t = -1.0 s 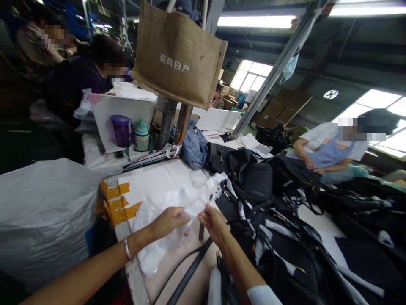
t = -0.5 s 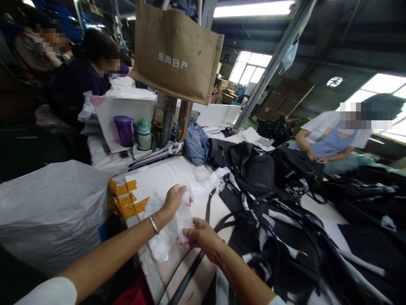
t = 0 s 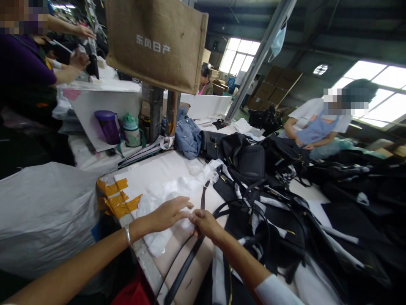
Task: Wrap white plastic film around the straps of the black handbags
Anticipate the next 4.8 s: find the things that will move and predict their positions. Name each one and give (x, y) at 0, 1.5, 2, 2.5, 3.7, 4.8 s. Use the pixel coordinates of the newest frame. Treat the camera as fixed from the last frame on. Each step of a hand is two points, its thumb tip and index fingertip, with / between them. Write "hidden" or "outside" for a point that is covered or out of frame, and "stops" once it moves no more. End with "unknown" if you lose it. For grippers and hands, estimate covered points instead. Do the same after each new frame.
translucent white plastic sleeve: (188, 215) hidden hidden (180, 229) (164, 234) (168, 223)
black handbag strap: (173, 263) (173, 263) (173, 263) (173, 263) (169, 270) (196, 228)

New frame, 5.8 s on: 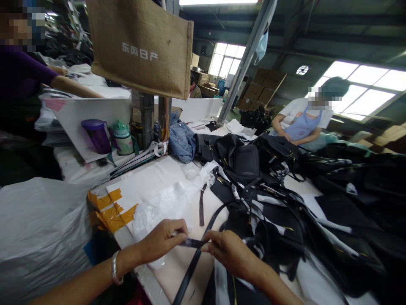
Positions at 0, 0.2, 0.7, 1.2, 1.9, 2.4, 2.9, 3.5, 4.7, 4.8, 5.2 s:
translucent white plastic sleeve: (185, 241) (201, 239) (202, 220) (212, 199) (211, 197) (168, 202) stops
black handbag strap: (195, 243) (204, 242) (205, 221) (217, 203) (216, 200) (170, 213) stops
black handbag strap: (188, 276) (188, 276) (188, 276) (202, 248) (196, 246) (191, 239) (189, 254) (167, 282) stops
translucent white plastic sleeve: hidden hidden hidden hidden hidden hidden hidden (185, 220) (172, 240) (172, 235) (170, 234)
left hand: (186, 236)/(187, 242) (201, 235)/(203, 241) (203, 216)/(204, 220) (190, 273)/(195, 263) (178, 259)/(187, 253) (173, 243)/(181, 244) (181, 262)/(188, 260) (129, 248)/(130, 237) (168, 238)/(174, 229) (169, 237)/(172, 236) (169, 244)/(177, 224)
right hand: (206, 247)/(204, 248) (198, 251)/(198, 229) (201, 225)/(205, 220) (228, 210)/(229, 212) (225, 207)/(225, 210) (231, 212)/(228, 208) (190, 228)/(190, 226) (189, 224)/(193, 218) (170, 238)/(173, 245) (174, 237)/(177, 239) (178, 233)/(180, 239)

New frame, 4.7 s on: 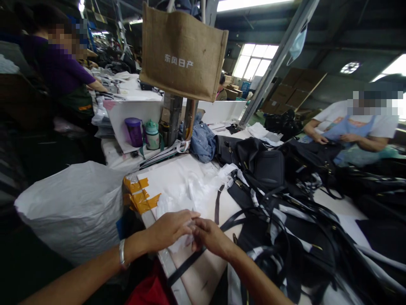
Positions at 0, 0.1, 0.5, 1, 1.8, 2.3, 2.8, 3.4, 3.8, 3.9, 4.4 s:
black handbag strap: (185, 267) (185, 267) (185, 267) (185, 267) (180, 257) (206, 223) (202, 229) (208, 232) (207, 238) (205, 242) (207, 229)
translucent white plastic sleeve: (191, 229) (191, 225) (189, 223) (193, 226) (180, 223) (184, 222) (185, 224) (199, 229) (197, 236) (199, 239) (197, 226)
left hand: (188, 226)/(194, 219) (188, 226)/(191, 225) (189, 231)/(195, 216) (193, 221)/(192, 224) (183, 213)/(181, 217) (185, 214)/(184, 219) (191, 218)/(189, 224) (198, 223)/(198, 230) (196, 230)/(196, 239) (197, 231)/(198, 241) (197, 218)/(198, 225)
right hand: (189, 226)/(191, 233) (193, 226)/(195, 230) (196, 224)/(197, 230) (194, 223)/(198, 231) (198, 257)/(196, 252) (223, 229)/(226, 233) (215, 237)/(214, 234) (216, 240)/(212, 232) (216, 245)/(214, 242) (216, 246)/(215, 246) (215, 235)/(218, 241)

